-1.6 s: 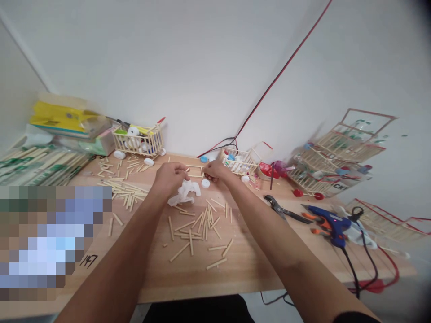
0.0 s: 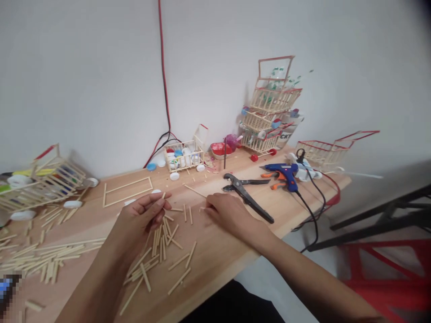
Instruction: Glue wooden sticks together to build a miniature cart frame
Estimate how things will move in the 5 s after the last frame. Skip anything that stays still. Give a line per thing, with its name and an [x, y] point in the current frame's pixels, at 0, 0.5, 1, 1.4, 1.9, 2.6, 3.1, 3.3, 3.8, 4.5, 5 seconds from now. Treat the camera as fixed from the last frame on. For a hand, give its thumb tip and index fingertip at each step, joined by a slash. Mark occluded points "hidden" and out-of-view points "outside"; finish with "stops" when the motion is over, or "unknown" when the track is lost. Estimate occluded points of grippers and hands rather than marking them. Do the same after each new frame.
blue hot glue gun: [286, 172] [286, 172] [283, 169] [296, 157] [204, 174] [203, 186] stops
left hand: [168, 201]/[170, 195] [169, 202]/[170, 194] [174, 204]/[173, 202] [170, 202]/[171, 201] [160, 198]/[164, 201] stops
right hand: [207, 209]/[210, 212] [251, 194]/[246, 195] [286, 179]/[291, 181] [292, 173]/[294, 173] [202, 183]/[197, 191] [199, 198]/[200, 209] [198, 199]/[202, 211] [197, 199]/[202, 210] [198, 199]/[203, 210] [198, 200]/[199, 207] [198, 200]/[199, 206]

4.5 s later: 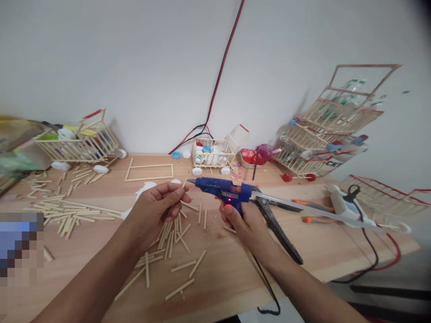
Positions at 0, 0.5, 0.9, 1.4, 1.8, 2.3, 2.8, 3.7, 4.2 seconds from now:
blue hot glue gun: [227, 190] [227, 190] [228, 190] [228, 191] [229, 190] [230, 190] [230, 190] [230, 188] [259, 177]
right hand: [224, 205]/[220, 212] [224, 205]/[220, 211] [224, 206]/[223, 217] [224, 205]/[223, 215] [224, 205]/[221, 213] [226, 205]/[225, 216] [225, 205]/[223, 214] [228, 202]/[223, 214] [273, 181]/[251, 205]

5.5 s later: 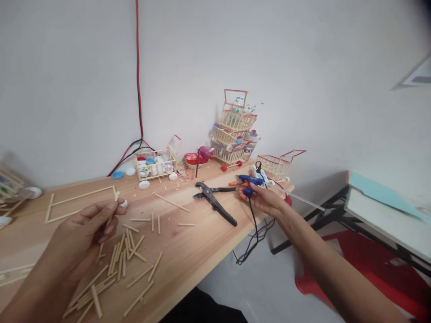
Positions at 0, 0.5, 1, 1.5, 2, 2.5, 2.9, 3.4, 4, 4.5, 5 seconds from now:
short wooden stick: [116, 199] [114, 201] [117, 201] [123, 204] [122, 204] [126, 204] [134, 206] [134, 207] [133, 207] [131, 207] [129, 202]
short wooden stick: [159, 224] [159, 224] [159, 224] [159, 224] [158, 221] [155, 220] [153, 206] hidden hidden [154, 200] [140, 202]
left hand: [123, 206]/[124, 205] [120, 204]/[121, 208] [122, 205]/[124, 210] [128, 207]/[129, 210] [128, 207]/[128, 212] [130, 207]/[130, 213] [137, 210]/[136, 214] [138, 211]/[138, 214] [137, 213]/[136, 216] [137, 210]/[135, 216] [132, 207]/[134, 216]
right hand: [249, 184]/[245, 184] [251, 195]/[249, 196] [254, 194]/[258, 198] [180, 225]/[181, 222] [165, 221]/[167, 223] [162, 220]/[163, 222] [156, 211]/[157, 213] [187, 218]/[188, 221] [191, 222]/[191, 225] [161, 208]/[163, 210] [148, 203]/[150, 208]

